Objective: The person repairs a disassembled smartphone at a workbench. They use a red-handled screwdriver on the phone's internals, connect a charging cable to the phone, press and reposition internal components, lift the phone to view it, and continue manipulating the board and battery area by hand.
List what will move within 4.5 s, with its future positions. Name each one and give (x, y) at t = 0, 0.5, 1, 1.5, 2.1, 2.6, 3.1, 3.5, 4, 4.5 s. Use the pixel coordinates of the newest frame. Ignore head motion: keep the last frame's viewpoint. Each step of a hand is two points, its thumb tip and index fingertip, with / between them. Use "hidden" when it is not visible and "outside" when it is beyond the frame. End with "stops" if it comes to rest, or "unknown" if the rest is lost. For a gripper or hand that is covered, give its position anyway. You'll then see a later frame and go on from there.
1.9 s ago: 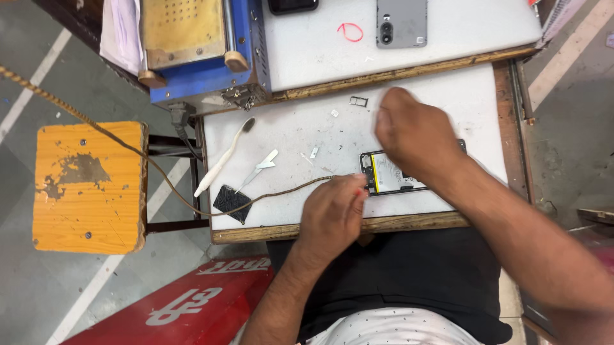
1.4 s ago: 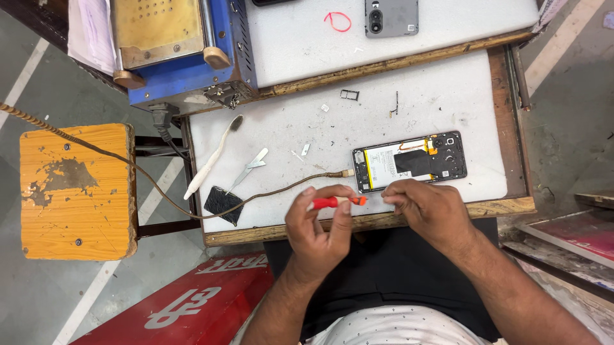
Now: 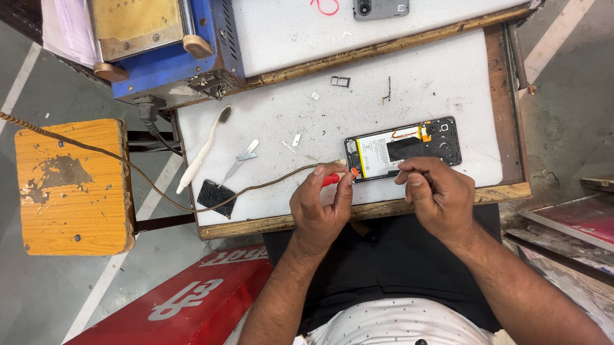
red-handled screwdriver: (340, 177) (345, 176) hidden hidden hidden hidden hidden (311, 172) (302, 169) (300, 170)
left hand: (350, 175)/(323, 169) (356, 175)/(334, 165) (358, 182)/(380, 158) (355, 186)/(377, 161) (369, 163)/(371, 143) (368, 168)/(371, 149) (371, 172)/(390, 159) (316, 171)/(282, 152) (306, 167)/(274, 148) (301, 168)/(270, 150)
right hand: (409, 173)/(404, 168) (419, 175)/(408, 170) (452, 166)/(425, 169) (457, 169)/(430, 171) (457, 165)/(427, 171) (456, 167)/(427, 172) (435, 163)/(415, 170) (382, 120)/(377, 112) (362, 97)/(371, 92) (385, 91)/(396, 85)

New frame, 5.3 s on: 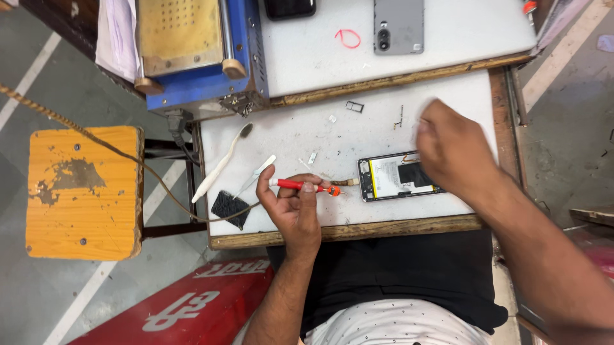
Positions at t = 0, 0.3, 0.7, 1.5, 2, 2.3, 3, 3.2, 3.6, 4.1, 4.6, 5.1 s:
red-handled screwdriver: (306, 186) (306, 192) (352, 241) (363, 232) (368, 228) (355, 219) (432, 152) (427, 156) (430, 157) (431, 156) (430, 157) hidden
left hand: (308, 185)/(278, 166) (310, 191)/(277, 170) (359, 245)/(327, 232) (370, 232)/(350, 225) (375, 229)/(360, 221) (364, 220)/(338, 209) (444, 160)/(442, 123) (438, 162)/(436, 131) (440, 164)/(439, 133) (442, 162)/(440, 132) (442, 162)/(440, 132) (449, 168)/(464, 145)
right hand: (427, 124)/(426, 126) (433, 195)/(432, 187) (377, 232)/(382, 226) (375, 229)/(382, 220) (377, 226)/(381, 217) (378, 234)/(389, 202) (433, 191)/(443, 173) stops

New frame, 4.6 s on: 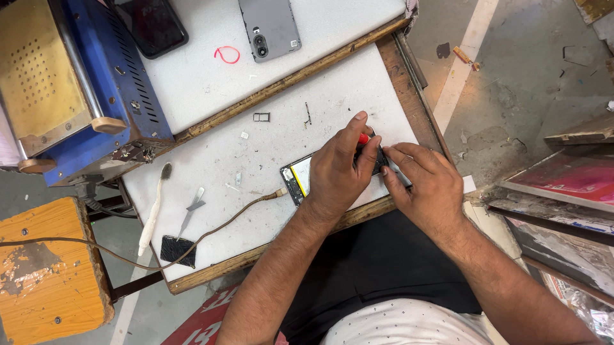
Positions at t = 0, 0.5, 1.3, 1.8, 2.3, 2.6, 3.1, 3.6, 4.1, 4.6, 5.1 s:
left hand: (380, 140)/(360, 115) (386, 144)/(382, 121) (386, 144)/(414, 114) (382, 152)/(412, 129) (380, 152)/(406, 126) (386, 144)/(387, 112) (380, 139)/(375, 109) (386, 149)/(411, 129) (389, 146)/(389, 109) (384, 144)/(379, 110) (390, 150)/(407, 127)
right hand: (385, 170)/(389, 150) (387, 169)/(390, 151) (385, 170)/(389, 150) (385, 173)/(387, 153) (388, 176)/(392, 154) (389, 178)/(390, 155) stops

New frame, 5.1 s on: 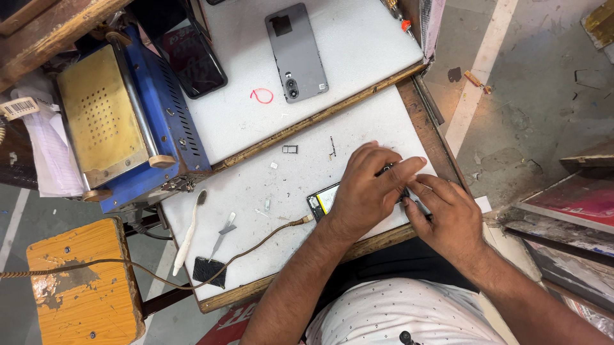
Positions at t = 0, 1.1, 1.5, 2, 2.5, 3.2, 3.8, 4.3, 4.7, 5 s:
red-handled screwdriver: hidden (406, 171) (416, 170) (429, 170) (316, 182) (286, 187) (278, 195) (278, 222) (286, 218) (288, 219)
left hand: (408, 176)/(424, 157) (425, 186)/(442, 159) (449, 189)/(470, 164) (440, 190)/(458, 165) (323, 185)/(300, 158) (305, 204)/(298, 188) (305, 207)/(304, 204) (306, 227)/(303, 221) (312, 220)/(309, 211) (316, 223)/(309, 211)
right hand: (408, 203)/(412, 183) (421, 202)/(425, 186) (430, 204)/(432, 185) (428, 204)/(430, 187) (417, 202)/(415, 179) (441, 199)/(440, 187) (391, 220)/(381, 208) (317, 233)/(313, 228) (328, 221)/(323, 219) (324, 219)/(322, 218)

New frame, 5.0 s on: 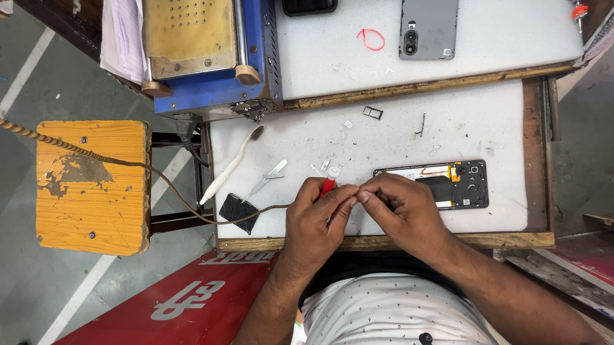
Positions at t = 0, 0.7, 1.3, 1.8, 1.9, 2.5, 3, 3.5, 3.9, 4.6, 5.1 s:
red-handled screwdriver: (328, 185) (294, 191) (304, 198) (377, 176) (393, 170) (426, 162) (430, 164) (462, 183) (435, 169) (440, 177) (437, 175)
left hand: (355, 198)/(354, 184) (300, 192)/(276, 163) (318, 201)/(279, 176) (389, 185)/(350, 138) (406, 179)/(372, 129) (435, 171)/(415, 120) (435, 172)/(424, 126) (456, 191)/(467, 165) (437, 176)/(432, 136) (441, 184)/(438, 151) (440, 182)/(437, 147)
right hand: (361, 197)/(358, 195) (474, 183)/(469, 180) (523, 195)/(519, 192) (501, 206)/(507, 194) (490, 208)/(494, 194) (469, 206)/(472, 191) (465, 206)/(469, 192) (475, 204)/(477, 191) (585, 126)/(577, 120) (602, 140)/(589, 134) outside/(610, 108)

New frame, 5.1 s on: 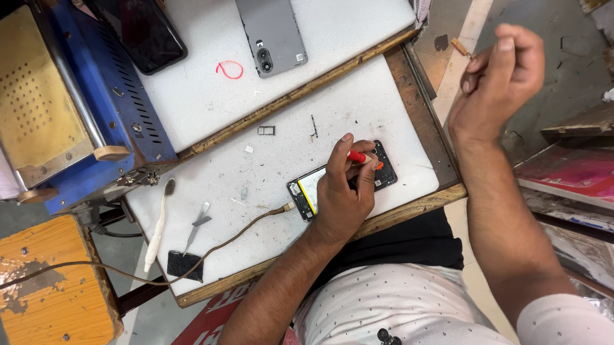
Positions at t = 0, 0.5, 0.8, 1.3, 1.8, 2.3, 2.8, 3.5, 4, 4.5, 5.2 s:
red-handled screwdriver: (364, 159) (390, 175) (399, 174) (362, 159) (366, 159) (382, 170) (384, 169) hidden hidden (407, 161) (419, 152)
left hand: (372, 163)/(349, 136) (401, 182)/(414, 175) (405, 183)/(432, 171) (376, 163)/(358, 135) (379, 163)/(360, 134) (393, 174)/(405, 159) (399, 177)/(422, 164) (404, 176)/(423, 153) (402, 175)/(422, 152) (407, 176)/(439, 157) (425, 158)/(462, 141)
right hand: (503, 39)/(492, 41) (574, 56)/(553, 57) (470, 135)/(462, 135) (397, 169)/(393, 159) (392, 171)/(393, 160) (395, 169)/(398, 159) (397, 169)/(398, 156) (402, 169)/(402, 154) (402, 167)/(407, 153) (421, 160)/(418, 132) (440, 155)/(458, 109)

